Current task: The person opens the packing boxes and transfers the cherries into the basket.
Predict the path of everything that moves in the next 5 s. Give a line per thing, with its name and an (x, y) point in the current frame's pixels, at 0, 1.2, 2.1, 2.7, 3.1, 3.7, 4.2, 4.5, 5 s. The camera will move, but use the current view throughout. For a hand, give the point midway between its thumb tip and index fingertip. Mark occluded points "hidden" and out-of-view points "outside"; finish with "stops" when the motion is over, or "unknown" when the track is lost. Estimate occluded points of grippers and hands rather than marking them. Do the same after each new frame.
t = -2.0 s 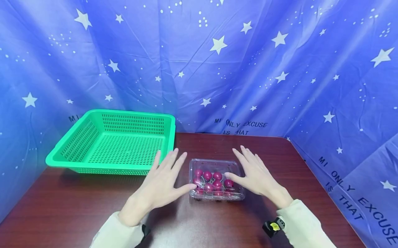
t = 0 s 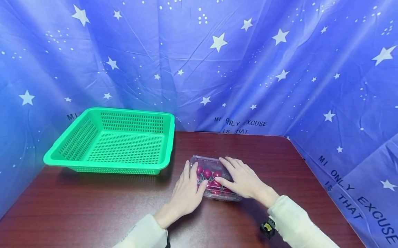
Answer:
left hand: (206, 172) (201, 162) (206, 157) (207, 155) (211, 155) stops
right hand: (223, 169) (224, 173) (219, 179) (218, 180) (218, 181) (216, 181) stops

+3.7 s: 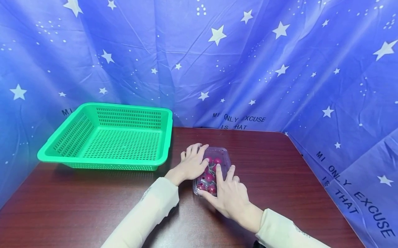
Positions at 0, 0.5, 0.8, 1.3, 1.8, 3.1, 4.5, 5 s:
left hand: (213, 153) (213, 152) (213, 151) (211, 151) (202, 158) (199, 178) (200, 175) (201, 175)
right hand: (214, 178) (214, 177) (214, 177) (213, 176) (214, 168) (203, 176) stops

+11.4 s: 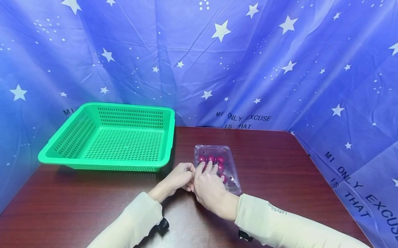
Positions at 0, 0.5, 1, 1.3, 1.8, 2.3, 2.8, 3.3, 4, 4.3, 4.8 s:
right hand: (204, 174) (204, 174) (205, 169) (206, 169) (207, 168) (210, 170) (211, 168) (217, 163) (240, 148) (256, 149) (271, 157)

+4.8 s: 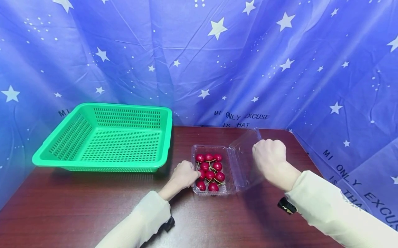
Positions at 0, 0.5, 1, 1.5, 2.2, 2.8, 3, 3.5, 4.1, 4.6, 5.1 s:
right hand: (269, 156) (271, 157) (274, 165) (271, 172) (269, 181) (266, 180) (269, 180) (269, 179) (260, 166) (251, 154) (239, 162)

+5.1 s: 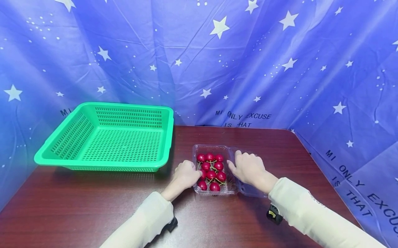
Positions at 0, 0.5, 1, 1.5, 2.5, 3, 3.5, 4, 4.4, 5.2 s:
left hand: (202, 175) (201, 175) (202, 175) (203, 176) (203, 155) (208, 154) (212, 158) (211, 161) stops
right hand: (240, 162) (237, 171) stops

